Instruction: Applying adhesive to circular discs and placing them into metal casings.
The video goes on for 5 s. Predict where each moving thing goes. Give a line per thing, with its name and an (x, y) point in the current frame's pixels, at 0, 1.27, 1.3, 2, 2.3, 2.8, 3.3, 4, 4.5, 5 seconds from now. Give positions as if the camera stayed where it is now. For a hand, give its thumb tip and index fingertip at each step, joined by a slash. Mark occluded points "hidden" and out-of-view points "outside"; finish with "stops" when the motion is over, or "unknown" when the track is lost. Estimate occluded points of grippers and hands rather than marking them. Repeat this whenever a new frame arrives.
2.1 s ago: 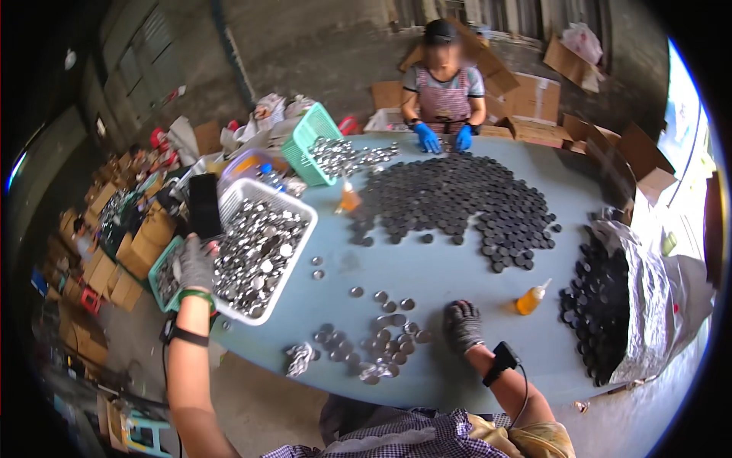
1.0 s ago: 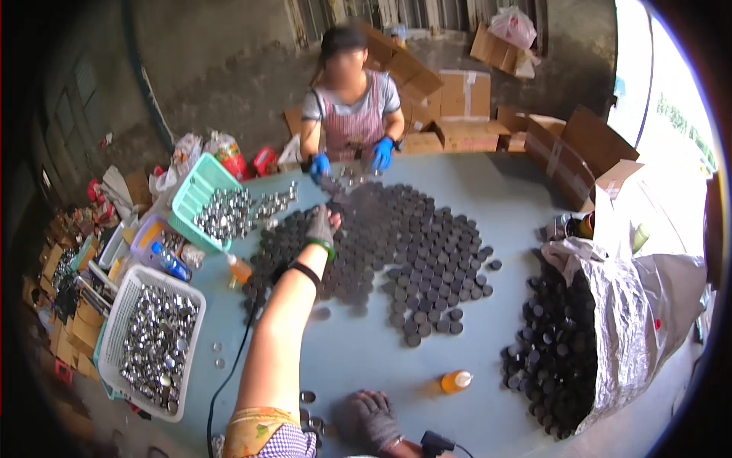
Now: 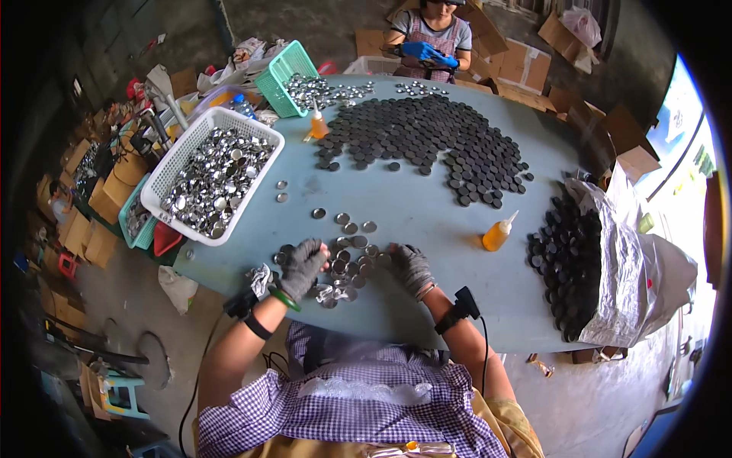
small stained cloth scrap: (333, 294) (332, 286) (334, 284) (349, 284) (441, 272) (426, 249) (355, 203) (303, 157) (301, 189) (335, 182)
left hand: (326, 251)/(327, 249) (333, 282)/(332, 273) (331, 279)/(332, 272) (340, 288)/(343, 281) (282, 280)/(269, 263) (297, 272)/(300, 261) (298, 200)/(297, 189) (280, 232)/(277, 218) (279, 233)/(273, 221) (326, 222)/(324, 210)
right hand: (391, 259)/(394, 249) (348, 292)/(347, 262) (350, 287)/(352, 259) (368, 284)/(365, 275) (460, 272)/(456, 266) (321, 274)/(310, 250) (363, 210)/(367, 200) (314, 169)/(313, 168) (323, 208)/(315, 203) (350, 200)/(343, 194)

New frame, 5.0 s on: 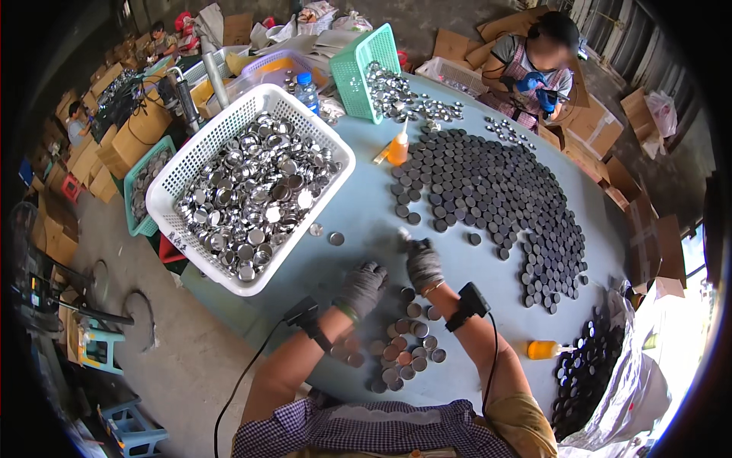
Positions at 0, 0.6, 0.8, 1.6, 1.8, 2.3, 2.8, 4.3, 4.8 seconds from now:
small stained cloth scrap: (405, 236) (332, 292) (349, 266) (367, 301) (362, 296) (374, 368) (451, 295) (454, 285) (409, 303)
round metal casing: hidden hidden hidden hidden hidden (312, 304) hidden (368, 229) (368, 229)
left hand: (384, 284)/(385, 269) (291, 301)/(284, 287) (286, 302)/(276, 289) (335, 297)/(328, 280) (334, 328)/(331, 311) (304, 300)/(307, 287) (378, 278)/(384, 259) (410, 338)/(420, 322) (414, 375)/(426, 363)
right hand: (412, 254)/(405, 244) (355, 300)/(342, 294) (369, 278)/(357, 264) (392, 309)/(375, 299) (383, 301)/(373, 289) (391, 359)/(377, 352) (456, 303)/(457, 295) (450, 311)/(451, 294) (416, 320)/(409, 300)

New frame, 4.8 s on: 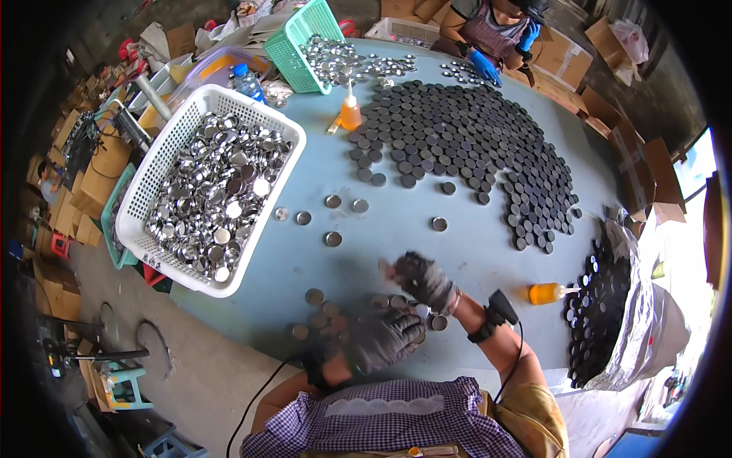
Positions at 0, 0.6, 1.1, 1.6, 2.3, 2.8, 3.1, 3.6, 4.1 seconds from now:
small stained cloth scrap: (388, 269) (358, 254) (353, 279) (340, 285) (423, 314) (476, 328) (504, 335) stops
round metal casing: hidden hidden hidden (297, 276) (385, 234) stops
left hand: (411, 343)/(421, 328) (306, 297)/(305, 280) (319, 302)/(317, 284) (295, 282)/(301, 267) (366, 222)/(368, 224) (290, 300)/(287, 294) (309, 337)/(297, 314) (302, 340)/(289, 318) (305, 341)/(287, 318)
right hand: (400, 285)/(387, 266) (375, 277)/(365, 267) (378, 284)/(364, 275) (366, 291)/(355, 284) (440, 278)/(435, 270) (441, 286)/(444, 280) (451, 286)/(446, 272) (451, 302)/(445, 281) (450, 320)/(442, 293)

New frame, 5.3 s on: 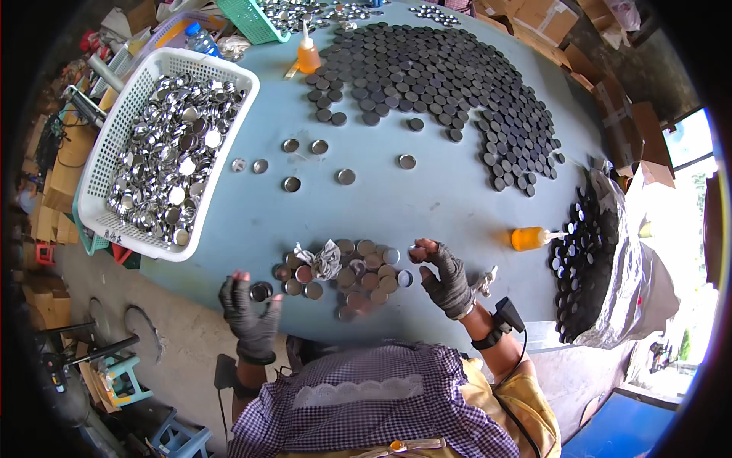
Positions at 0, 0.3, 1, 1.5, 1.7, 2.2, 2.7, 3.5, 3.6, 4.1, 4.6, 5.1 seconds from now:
round metal casing: hidden hidden hidden hidden hidden (409, 277) (389, 273) (443, 199) stops
left hand: (274, 297)/(246, 275) (377, 315)/(364, 277) (373, 309)/(368, 281) (379, 322)/(380, 275) (376, 318)/(378, 274) (369, 300)/(362, 267) (357, 298)/(344, 270) (364, 280)/(359, 257) (373, 274)/(369, 248) (376, 267)/(374, 243) (378, 269)/(376, 244) (365, 241)/(366, 214)
right hand: (424, 271)/(424, 242) (387, 304)/(384, 270) (397, 305)/(415, 268) (385, 315)/(379, 285) (390, 307)/(380, 282) (411, 284)/(423, 248) (386, 286)/(401, 244) (407, 253)/(416, 213) (394, 264)/(400, 225) (413, 224)/(425, 187) (418, 279)/(433, 245) (412, 262)/(419, 236)

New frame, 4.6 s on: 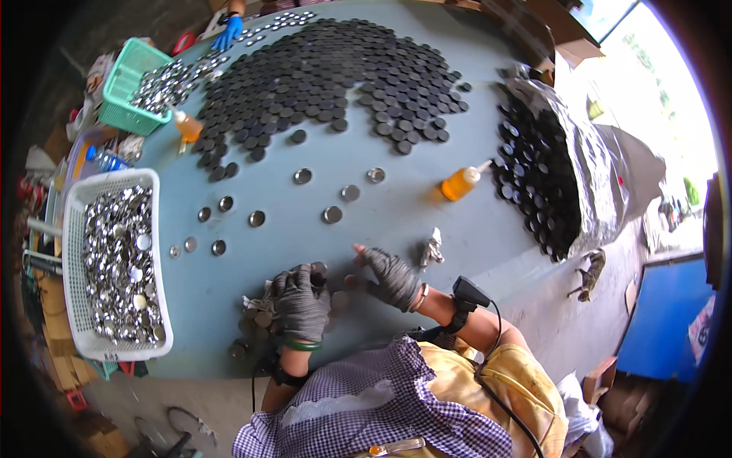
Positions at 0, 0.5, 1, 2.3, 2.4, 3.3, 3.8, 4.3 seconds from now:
crumpled striped rag: (262, 303) (262, 303) (262, 303) (262, 303) (262, 303) (282, 297) (274, 290) (274, 293)
round metal casing: hidden hidden hidden hidden hidden (356, 254) (356, 234) (356, 234)
left hand: (322, 287)/(308, 267) (300, 268)/(287, 245) (281, 229)/(267, 207) (306, 278)/(293, 262) (305, 278)/(292, 262) (293, 310)/(271, 287) (294, 306)/(279, 293) (287, 308)/(272, 297)
right hand: (363, 279)/(356, 244) (353, 265)/(346, 239) (413, 231)/(411, 202) (318, 234)/(314, 220) (314, 230)/(310, 215) (364, 265)/(348, 238) (326, 297)/(305, 274) (319, 294)/(307, 277)

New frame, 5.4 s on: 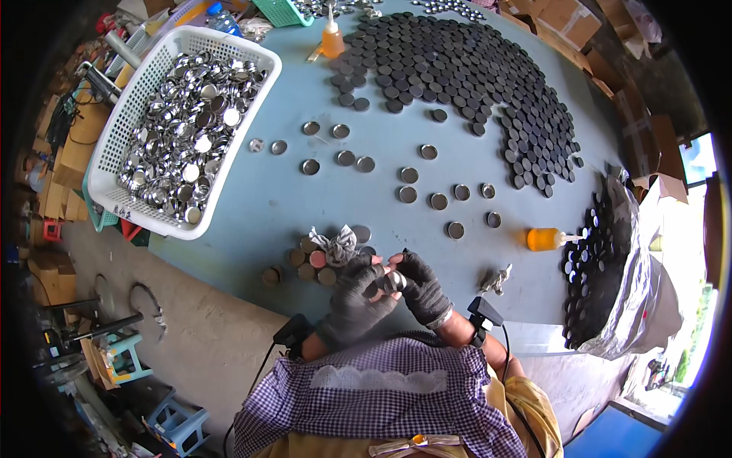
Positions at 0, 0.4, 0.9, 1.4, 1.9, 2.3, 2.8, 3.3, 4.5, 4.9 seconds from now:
crumpled striped rag: (336, 245) (336, 245) (336, 245) (336, 245) (336, 245) (336, 245) (336, 245) (338, 246) (276, 217) (276, 217)
round metal casing: (395, 281) (393, 286) (426, 239) (424, 219) stops
left hand: (396, 293)/(387, 270) (394, 300)/(386, 277) (361, 276)/(377, 265) (361, 270)/(360, 242) (356, 267)/(379, 259) (371, 276)/(386, 267) (361, 269)/(372, 261) (326, 258)/(313, 236) (340, 277)/(339, 266) (353, 278)/(356, 268)
right hand: (392, 278)/(391, 263) (390, 280)/(390, 269) (418, 252)/(419, 245) (411, 260)/(410, 242) (389, 264)/(388, 253) (386, 270)/(386, 256) (383, 232)/(385, 226) (397, 178)/(396, 158) (382, 269)/(381, 248) (367, 273)/(357, 255)

